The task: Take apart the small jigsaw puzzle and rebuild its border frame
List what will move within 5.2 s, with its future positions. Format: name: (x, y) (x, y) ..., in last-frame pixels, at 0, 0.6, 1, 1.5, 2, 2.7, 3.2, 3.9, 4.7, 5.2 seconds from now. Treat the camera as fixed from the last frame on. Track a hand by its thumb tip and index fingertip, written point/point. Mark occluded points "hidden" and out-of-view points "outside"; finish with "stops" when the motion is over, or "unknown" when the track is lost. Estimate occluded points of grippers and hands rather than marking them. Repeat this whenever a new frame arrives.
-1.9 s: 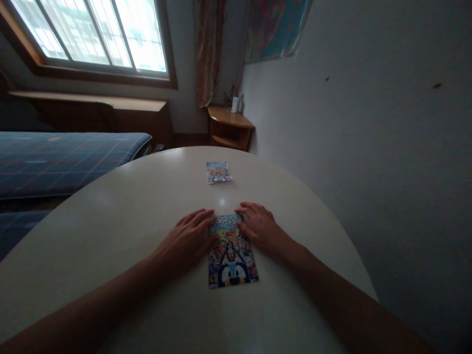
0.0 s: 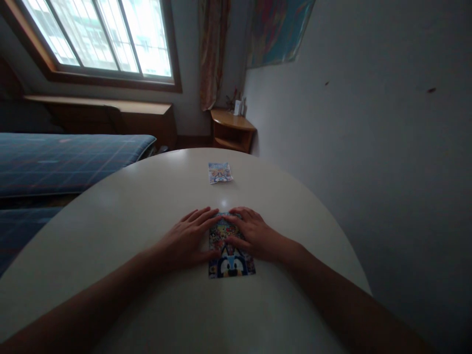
small colorful jigsaw puzzle: (230, 246) (230, 237) (249, 201) (261, 187) (260, 175) (261, 174) (261, 174) (225, 227) (227, 228) (231, 228)
left hand: (219, 251)/(225, 218) (202, 212)/(203, 203) (203, 212)/(203, 204) (203, 213)/(203, 204) (205, 221)/(206, 201) (209, 225)/(215, 204) (210, 225)/(215, 204) (204, 223)/(205, 204) (213, 246)/(216, 207) (212, 246)/(218, 209)
right hand: (225, 241)/(222, 216) (202, 291)/(193, 272) (242, 223)/(230, 222) (260, 199)/(252, 191) (245, 187)/(250, 179) (227, 217)/(232, 197) (235, 207)/(239, 193) (216, 231)/(211, 221) (233, 249)/(228, 204) (237, 240)/(240, 209)

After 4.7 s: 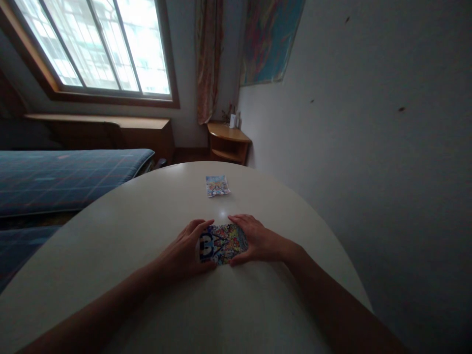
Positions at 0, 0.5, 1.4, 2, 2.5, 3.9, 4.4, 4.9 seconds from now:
small colorful jigsaw puzzle: (224, 244) (228, 243) (227, 249) (227, 250) (229, 251) (213, 273) (215, 273) (216, 267)
left hand: (211, 263)/(213, 222) (210, 262)/(216, 224) (208, 264)/(214, 228) (209, 263)/(215, 229) (209, 266)/(217, 228) (208, 263)/(207, 246) (210, 255)/(211, 254) (214, 246)/(211, 244)
right hand: (231, 265)/(225, 218) (235, 255)/(237, 222) (232, 219)/(244, 225) (229, 220)/(242, 224) (230, 225)/(236, 232) (226, 230)/(226, 226) (226, 222)/(220, 220) (222, 227)/(216, 223)

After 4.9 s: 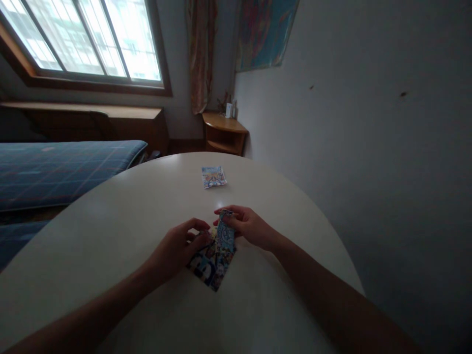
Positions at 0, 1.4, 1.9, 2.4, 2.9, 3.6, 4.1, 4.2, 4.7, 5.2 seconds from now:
right hand: (220, 217)/(213, 213) (212, 227)/(212, 225) (210, 232)/(211, 230) (215, 220)/(213, 223) (214, 220)/(210, 216) (216, 223)/(213, 220) (215, 225)/(214, 225) (216, 225)/(215, 224) (214, 221)/(216, 223) (213, 227)/(210, 227)

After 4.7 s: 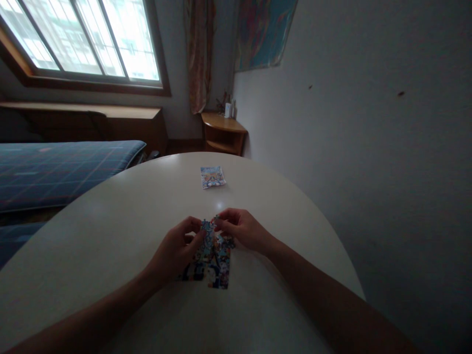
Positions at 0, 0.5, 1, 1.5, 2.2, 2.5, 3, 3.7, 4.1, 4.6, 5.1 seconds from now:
small colorful jigsaw puzzle: (210, 255) (211, 255) (212, 256) (211, 257) (211, 259) (209, 257) (206, 250) (210, 243) (197, 248) (209, 236) (212, 233)
left hand: (209, 230)/(207, 233) (211, 234)/(209, 234) (212, 235)/(208, 236) (211, 236)/(209, 236) (211, 233)/(207, 230) (206, 227)/(206, 224) (202, 278)/(215, 227) (207, 261)/(208, 221) (194, 218)/(195, 200) (192, 252)/(205, 226) (202, 240)/(209, 223)
right hand: (212, 222)/(214, 223) (211, 228)/(208, 228) (210, 226)/(212, 226) (211, 230)/(210, 227) (208, 232)/(207, 225) (212, 226)/(210, 224) (211, 270)/(204, 228) (208, 276)/(210, 218) (185, 272)/(186, 230) (205, 248)/(205, 223) (215, 229)/(204, 224)

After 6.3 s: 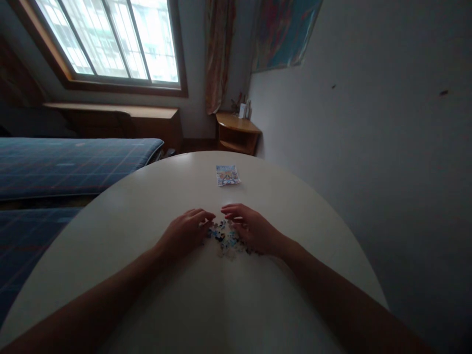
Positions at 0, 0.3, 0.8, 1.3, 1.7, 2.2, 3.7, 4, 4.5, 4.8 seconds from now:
small colorful jigsaw puzzle: (228, 238) (225, 238) (231, 242) (231, 239) (229, 242) (229, 241) (236, 244) stops
left hand: (209, 222)/(215, 220) (202, 239)/(204, 233) (212, 228)/(213, 230) (219, 242)/(225, 218) (217, 238)/(225, 228) (214, 232)/(222, 225) (221, 246)/(226, 238) (224, 238)/(228, 232) (228, 239)/(223, 242) (223, 231)/(220, 233)
right hand: (236, 223)/(220, 212) (235, 251)/(233, 224) (234, 227)/(227, 225) (234, 222)/(235, 229) (226, 234)/(220, 224) (227, 244)/(224, 230) (244, 231)/(233, 234) (234, 232)/(230, 228) (227, 237)/(226, 233) (227, 229)/(226, 230)

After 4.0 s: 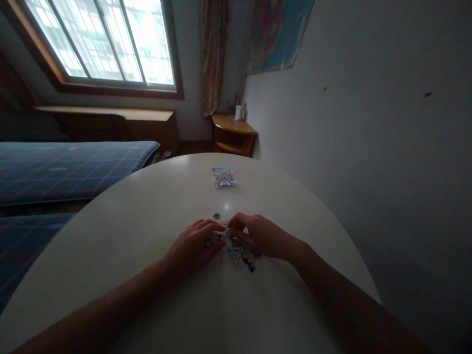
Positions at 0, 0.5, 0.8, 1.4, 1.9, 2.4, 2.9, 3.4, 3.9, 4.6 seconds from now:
small colorful jigsaw puzzle: (233, 248) (234, 249) (234, 249) (233, 244) (233, 246) (232, 246) (226, 243) (224, 239) (225, 235) (227, 239)
left hand: (222, 240)/(225, 234) (225, 241)/(221, 243) (221, 233)/(218, 235) (221, 257)/(225, 223) (215, 233)/(221, 230) (222, 241)/(227, 233) (212, 224)/(217, 222) (219, 248)/(227, 236) (218, 240)/(224, 237) (224, 250)/(229, 242)
right hand: (232, 234)/(227, 229) (225, 238)/(223, 234) (224, 231)/(223, 231) (242, 268)/(234, 234) (238, 235)/(238, 227) (235, 242)/(229, 235) (240, 271)/(230, 246) (234, 244)/(231, 239) (236, 239)/(231, 234) (238, 252)/(234, 246)

